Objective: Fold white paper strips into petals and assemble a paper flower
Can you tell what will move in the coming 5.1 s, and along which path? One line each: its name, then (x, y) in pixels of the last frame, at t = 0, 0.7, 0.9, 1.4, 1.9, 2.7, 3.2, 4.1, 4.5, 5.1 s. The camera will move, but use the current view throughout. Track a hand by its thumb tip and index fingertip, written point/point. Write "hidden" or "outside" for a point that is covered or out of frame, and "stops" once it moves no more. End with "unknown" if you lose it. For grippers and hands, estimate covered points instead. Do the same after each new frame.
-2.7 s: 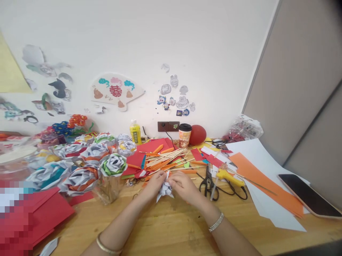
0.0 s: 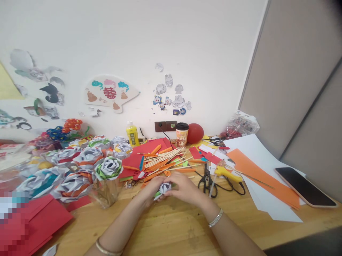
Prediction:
white and green paper flower: (165, 188) (165, 183) (171, 171) (174, 170) (174, 171) (176, 172) (177, 171) (171, 176) (169, 172) (167, 172)
left hand: (170, 180)/(169, 187) (165, 170)/(166, 177) (165, 169)/(165, 179) (172, 178)/(172, 186) (172, 178)/(171, 188) (169, 179)/(172, 181) (167, 181)/(171, 181) (174, 181)/(173, 172) (171, 176)/(167, 172) (163, 170)/(163, 164)
right hand: (165, 196)/(163, 185) (167, 188)/(165, 177) (172, 177)/(172, 168) (173, 175)/(174, 167) (174, 174)/(173, 168) (171, 177)/(173, 169) (174, 173)/(173, 167) (173, 181)/(168, 170) (177, 169)/(175, 167) (176, 170)/(174, 166)

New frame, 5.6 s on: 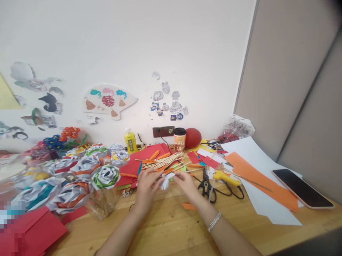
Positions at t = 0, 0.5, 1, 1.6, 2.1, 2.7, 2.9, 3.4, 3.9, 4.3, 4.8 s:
white and green paper flower: (166, 182) (170, 190) (170, 185) (167, 192) (169, 189) (169, 191) (170, 195) (170, 202) (169, 204) (169, 192) (169, 189)
left hand: (161, 177)/(163, 173) (168, 183)/(166, 181) (166, 180)/(166, 179) (166, 181)/(166, 180) (168, 182)/(169, 178) (168, 183)/(166, 183) (170, 184)/(165, 184) (172, 192)/(168, 192) (171, 194)/(167, 193) (170, 185)/(171, 190) (172, 196)/(170, 198)
right hand: (173, 175)/(173, 175) (171, 181)/(170, 181) (174, 179)/(173, 178) (168, 185)/(166, 180) (171, 181)/(170, 179) (171, 182)/(172, 181) (170, 186)/(172, 181) (169, 192)/(172, 191) (171, 192)/(172, 192) (174, 183)/(175, 182) (172, 181)/(176, 179)

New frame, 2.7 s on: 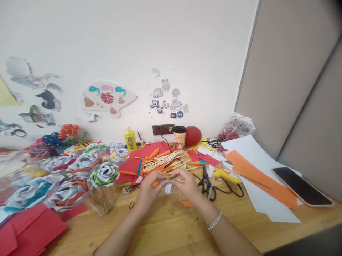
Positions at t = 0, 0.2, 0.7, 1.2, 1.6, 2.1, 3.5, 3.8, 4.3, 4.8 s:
white and green paper flower: (169, 188) (169, 193) (170, 200) (169, 201) (169, 190) (169, 187) (168, 185) (165, 194) (164, 198) (163, 195)
left hand: (167, 180)/(165, 180) (170, 182)/(165, 182) (171, 190)/(168, 189) (170, 192)/(167, 191) (170, 183)/(170, 188) (172, 194)/(170, 195) (163, 174)/(170, 182) (165, 182)/(168, 183) (167, 187)/(163, 187) (164, 181)/(161, 184)
right hand: (171, 180)/(171, 179) (170, 184)/(171, 179) (169, 190)/(172, 189) (171, 190)/(171, 190) (174, 181)/(175, 180) (171, 179)/(175, 177) (173, 180)/(169, 179) (170, 187)/(164, 187) (167, 189)/(163, 192) (164, 191)/(160, 189)

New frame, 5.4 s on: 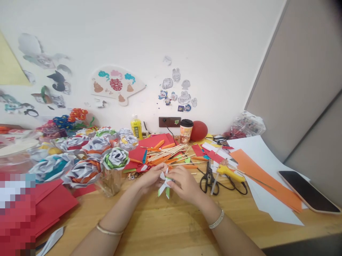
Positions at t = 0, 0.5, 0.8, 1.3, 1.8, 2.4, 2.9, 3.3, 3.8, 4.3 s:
white and green paper flower: (166, 183) (166, 182) (167, 180) (167, 171) (170, 179) (174, 175) (177, 175) (175, 179) (175, 185) (175, 183)
left hand: (170, 171)/(165, 172) (170, 169)/(166, 173) (169, 166)/(165, 171) (164, 160)/(163, 163) (170, 169)/(169, 171) (176, 172)/(176, 168) (175, 171)/(174, 168) (175, 174)/(170, 172) (176, 178)/(171, 179) (176, 177)/(173, 178)
right hand: (168, 183)/(163, 178) (166, 185)/(164, 180) (166, 184)/(163, 177) (176, 172)/(171, 164) (175, 171)/(174, 168) (176, 168)/(175, 167) (177, 168)/(177, 169) (175, 171)/(176, 172) (175, 177)/(176, 177) (175, 175)/(178, 177)

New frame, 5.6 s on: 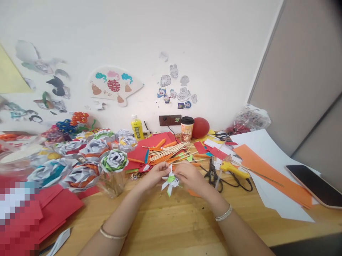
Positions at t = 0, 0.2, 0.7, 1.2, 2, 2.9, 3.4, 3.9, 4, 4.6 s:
white and green paper flower: (172, 181) (171, 180) (169, 176) (169, 172) (176, 178) (176, 183) stops
left hand: (174, 170)/(169, 172) (173, 169)/(168, 171) (169, 164)/(166, 167) (166, 162)/(164, 165) (174, 172)/(173, 168) (177, 175)/(171, 173) (177, 176)/(172, 175) (177, 177)/(174, 178) (177, 178)/(173, 179) (175, 169)/(176, 173)
right hand: (175, 175)/(172, 177) (174, 175)/(169, 176) (174, 174)/(166, 170) (178, 169)/(172, 165) (176, 169)/(177, 170) (177, 173)/(178, 173) (174, 175)/(178, 173) (176, 175)/(176, 174) (176, 176)/(176, 174) (176, 175)/(176, 178)

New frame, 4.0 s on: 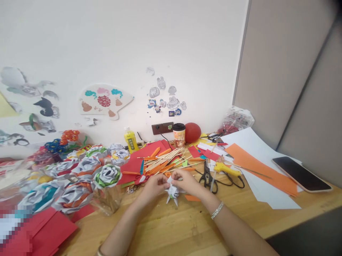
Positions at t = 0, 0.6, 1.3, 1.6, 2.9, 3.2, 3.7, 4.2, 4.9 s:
white and green paper flower: (173, 191) (172, 190) (169, 191) (168, 186) (174, 188) (174, 191) stops
left hand: (172, 185)/(169, 186) (169, 176)/(171, 180) (170, 179)/(166, 182) (167, 176)/(165, 180) (174, 182)/(171, 178) (174, 185)/(169, 182) (173, 185)/(170, 181) (173, 186)/(168, 183) (172, 182)/(168, 183)
right hand: (172, 183)/(172, 181) (172, 182)/(172, 185) (170, 185)/(165, 184) (170, 184)/(168, 189) (173, 178)/(174, 177) (173, 181)/(173, 179) (173, 181)/(172, 179) (171, 182)/(172, 180) (172, 181)/(171, 182)

